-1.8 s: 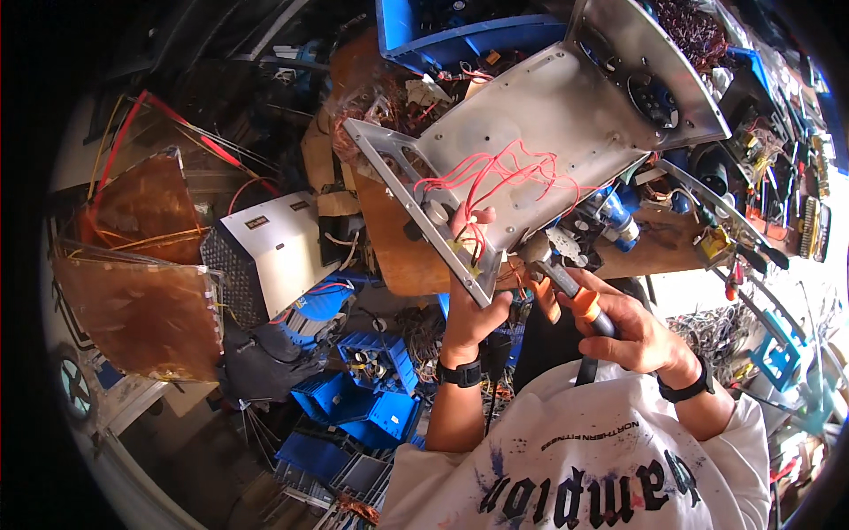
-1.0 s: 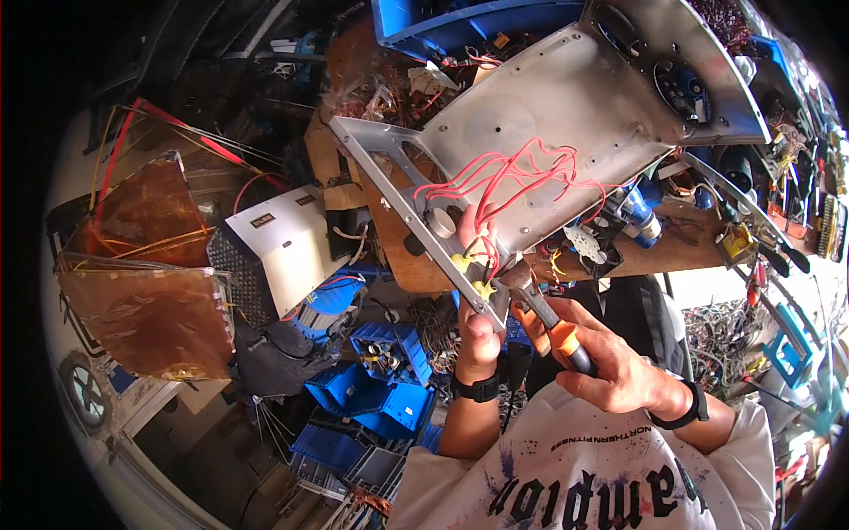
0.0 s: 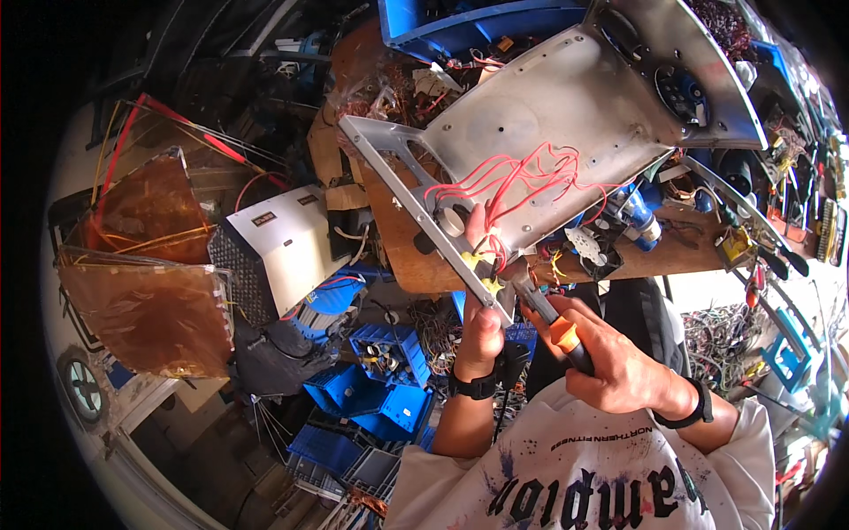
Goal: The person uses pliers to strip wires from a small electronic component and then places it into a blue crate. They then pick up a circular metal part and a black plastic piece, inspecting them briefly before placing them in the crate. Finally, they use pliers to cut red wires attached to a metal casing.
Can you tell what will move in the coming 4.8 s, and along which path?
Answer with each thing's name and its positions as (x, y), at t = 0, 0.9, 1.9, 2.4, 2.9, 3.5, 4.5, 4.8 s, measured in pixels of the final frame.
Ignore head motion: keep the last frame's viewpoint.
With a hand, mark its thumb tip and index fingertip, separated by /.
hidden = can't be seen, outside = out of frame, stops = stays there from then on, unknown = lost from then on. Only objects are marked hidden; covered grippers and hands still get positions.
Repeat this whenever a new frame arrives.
right hand: (574, 376)/(546, 330) (562, 372)/(538, 344) (568, 378)/(547, 320) (566, 378)/(551, 306) (567, 374)/(549, 299) (545, 351)/(546, 313) (566, 353)/(546, 300) (568, 343)/(552, 305)

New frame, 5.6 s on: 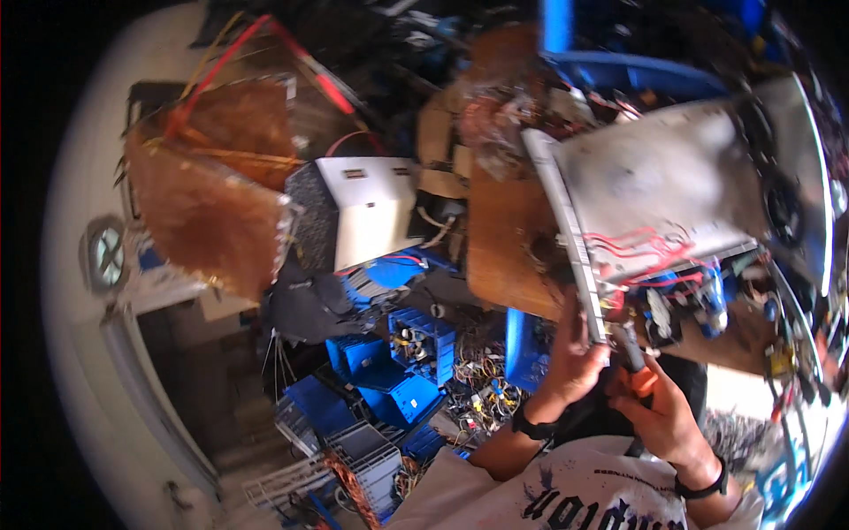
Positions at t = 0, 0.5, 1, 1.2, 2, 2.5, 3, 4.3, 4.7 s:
metal casing with red wires: (670, 201) (662, 196) (670, 192) (670, 192) (670, 192) (670, 192) (679, 195) (668, 232) (662, 224)
orange-handled cutting pliers: (633, 364) (629, 354) (617, 345) (618, 341) (594, 339) (608, 322) (628, 332) (610, 371) (614, 372)
left hand: (603, 349)/(581, 275) (595, 381)/(578, 334) (597, 392)/(604, 363) (613, 402)/(624, 375) (591, 399)/(611, 390) (576, 386)/(595, 382) (596, 355)/(569, 303) (596, 365)/(571, 307) (598, 367)/(575, 311)
right hand: (617, 405)/(621, 358) (620, 392)/(618, 360) (619, 384)/(618, 344) (613, 381)/(611, 349) (589, 385)/(600, 364) (616, 373)/(626, 349) (631, 372)/(632, 345) (612, 422)/(613, 352) (621, 421)/(620, 351)

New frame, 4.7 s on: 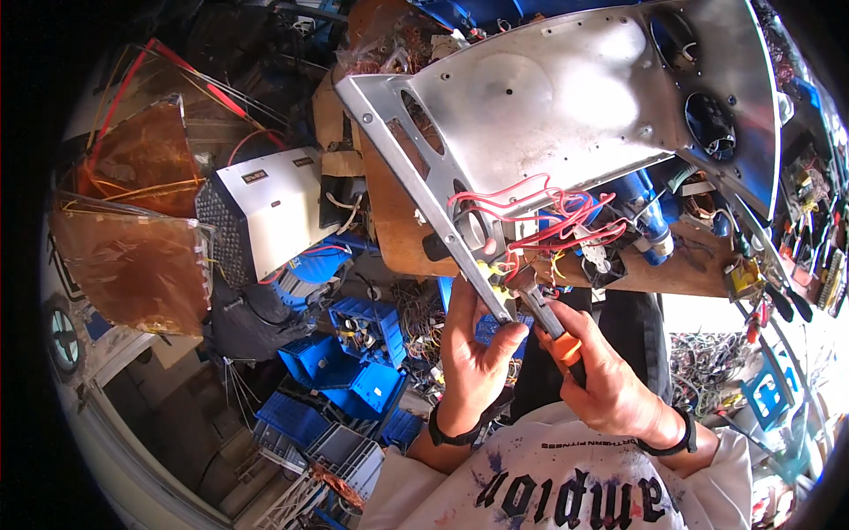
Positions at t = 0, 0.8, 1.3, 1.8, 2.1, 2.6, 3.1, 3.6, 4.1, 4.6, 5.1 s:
metal casing with red wires: (557, 117) (557, 117) (554, 116) (559, 116) (571, 118) (587, 110) (593, 108) (608, 119) (567, 117) (573, 117) (567, 109)
orange-handled cutting pliers: (550, 327) (554, 328) (554, 328) (558, 321) (587, 318) (595, 313) (602, 308) (610, 303) (578, 297) (587, 253) (561, 193)
left hand: (526, 326)/(485, 263) (530, 326)/(488, 265) (531, 329)/(489, 269) (541, 329)/(497, 267) (554, 322)/(491, 252) (570, 326)/(497, 241) (569, 330)/(514, 288) (567, 333)/(516, 299) (541, 344)/(538, 324) (493, 353)/(467, 331) (512, 312)/(468, 292)
right hand: (574, 382)/(551, 301) (551, 379)/(559, 308) (565, 368)/(559, 295) (553, 341)/(555, 300) (560, 346)/(557, 311) (599, 330)/(599, 301) (588, 321)/(588, 308) (577, 324)/(576, 290) (574, 340)/(576, 272) (567, 309)/(563, 272) (522, 258)/(531, 224)

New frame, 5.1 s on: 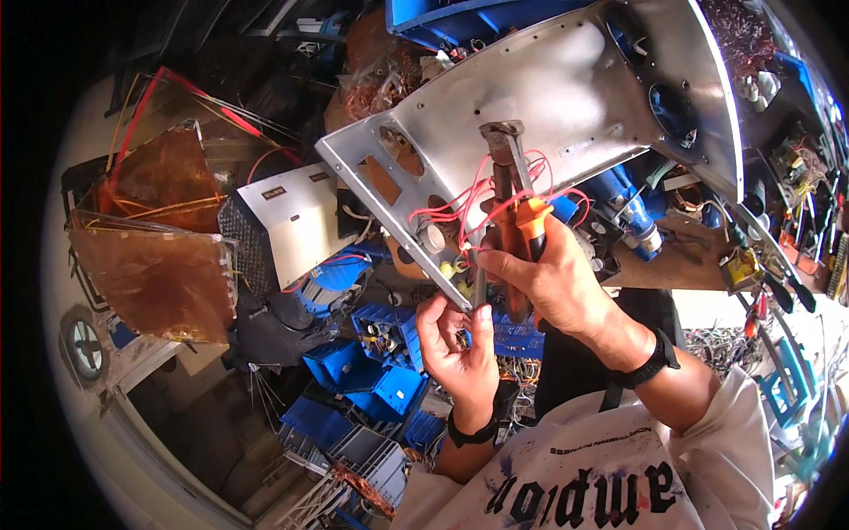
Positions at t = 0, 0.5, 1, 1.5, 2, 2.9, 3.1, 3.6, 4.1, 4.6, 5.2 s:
orange-handled cutting pliers: (519, 201) (563, 235) (565, 285) (564, 303) (537, 330) (536, 325) (531, 328) (529, 324) (532, 319) (535, 315) (535, 310)
left hand: (486, 308)/(446, 291) (492, 335)/(481, 326) (548, 361)/(567, 371) (535, 392)/(548, 395) (527, 382)/(545, 384) (530, 354)/(559, 349) (529, 351)/(561, 341) (537, 349)/(563, 342) (584, 359)/(591, 337) (604, 366)/(602, 331) (614, 385)/(606, 334)
right hand: (483, 261)/(497, 231) (549, 281)/(544, 247) (561, 344)/(538, 300) (599, 372)/(565, 330) (570, 391)/(550, 364) (541, 375)/(530, 312) (533, 372)/(526, 308) (536, 369)/(523, 302) (548, 364)/(529, 280) (558, 354)/(535, 270) (538, 340)/(527, 286)

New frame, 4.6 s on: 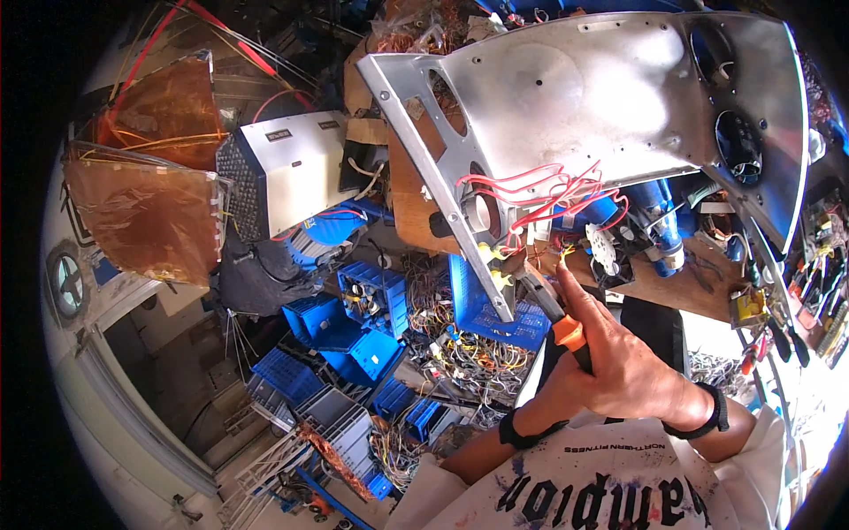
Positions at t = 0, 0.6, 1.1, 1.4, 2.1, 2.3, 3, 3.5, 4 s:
orange-handled cutting pliers: (553, 314) (553, 309) (556, 306) (551, 303) (549, 305) (536, 304) (543, 292) (539, 292) (596, 271)
left hand: (611, 378)/(613, 342) (614, 398)/(617, 346) (628, 377)/(623, 331) (624, 376)/(618, 331) (607, 390)/(599, 345) (605, 376)/(596, 333) (619, 364)/(610, 326) (600, 383)/(591, 347) (571, 371)/(565, 343)
right hand: (578, 364)/(570, 268) (557, 344)/(557, 283) (551, 333)/(552, 290) (557, 337)/(553, 278) (551, 345)/(556, 285) (535, 341)/(554, 294) (531, 323)/(542, 296) (538, 340)/(529, 318) (563, 314)/(563, 285)

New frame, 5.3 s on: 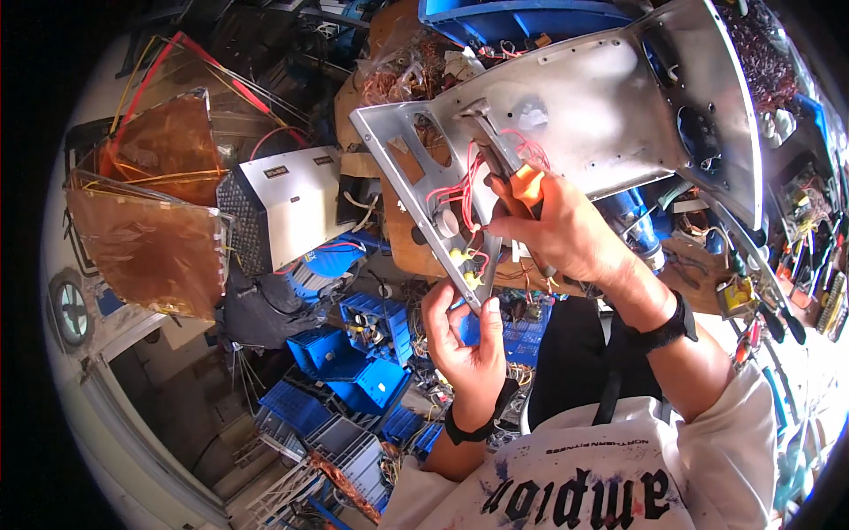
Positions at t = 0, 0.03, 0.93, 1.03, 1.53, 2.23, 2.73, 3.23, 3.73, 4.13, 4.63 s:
orange-handled cutting pliers: (513, 176) (514, 177) (580, 252) (582, 256) (586, 257) (573, 278) (575, 248) (556, 294) (590, 303) (585, 328) (526, 315)
left hand: (491, 304)/(454, 282) (491, 304)/(453, 283) (469, 329)/(468, 266) (459, 324)/(459, 274) (455, 289)/(458, 278) (468, 317)/(489, 287) (558, 343)/(569, 319) (539, 381)/(553, 359) (521, 370)/(536, 351) (460, 335)/(442, 303) (466, 290)/(416, 242)
right hand: (501, 228)/(509, 209) (502, 229)/(509, 207) (572, 301)/(576, 249) (574, 303)/(578, 251) (577, 303)/(581, 254) (585, 320)/(571, 262) (544, 331)/(552, 270) (557, 416)/(571, 354) (588, 462)/(543, 315) (576, 406)/(549, 338) (539, 381)/(532, 283)

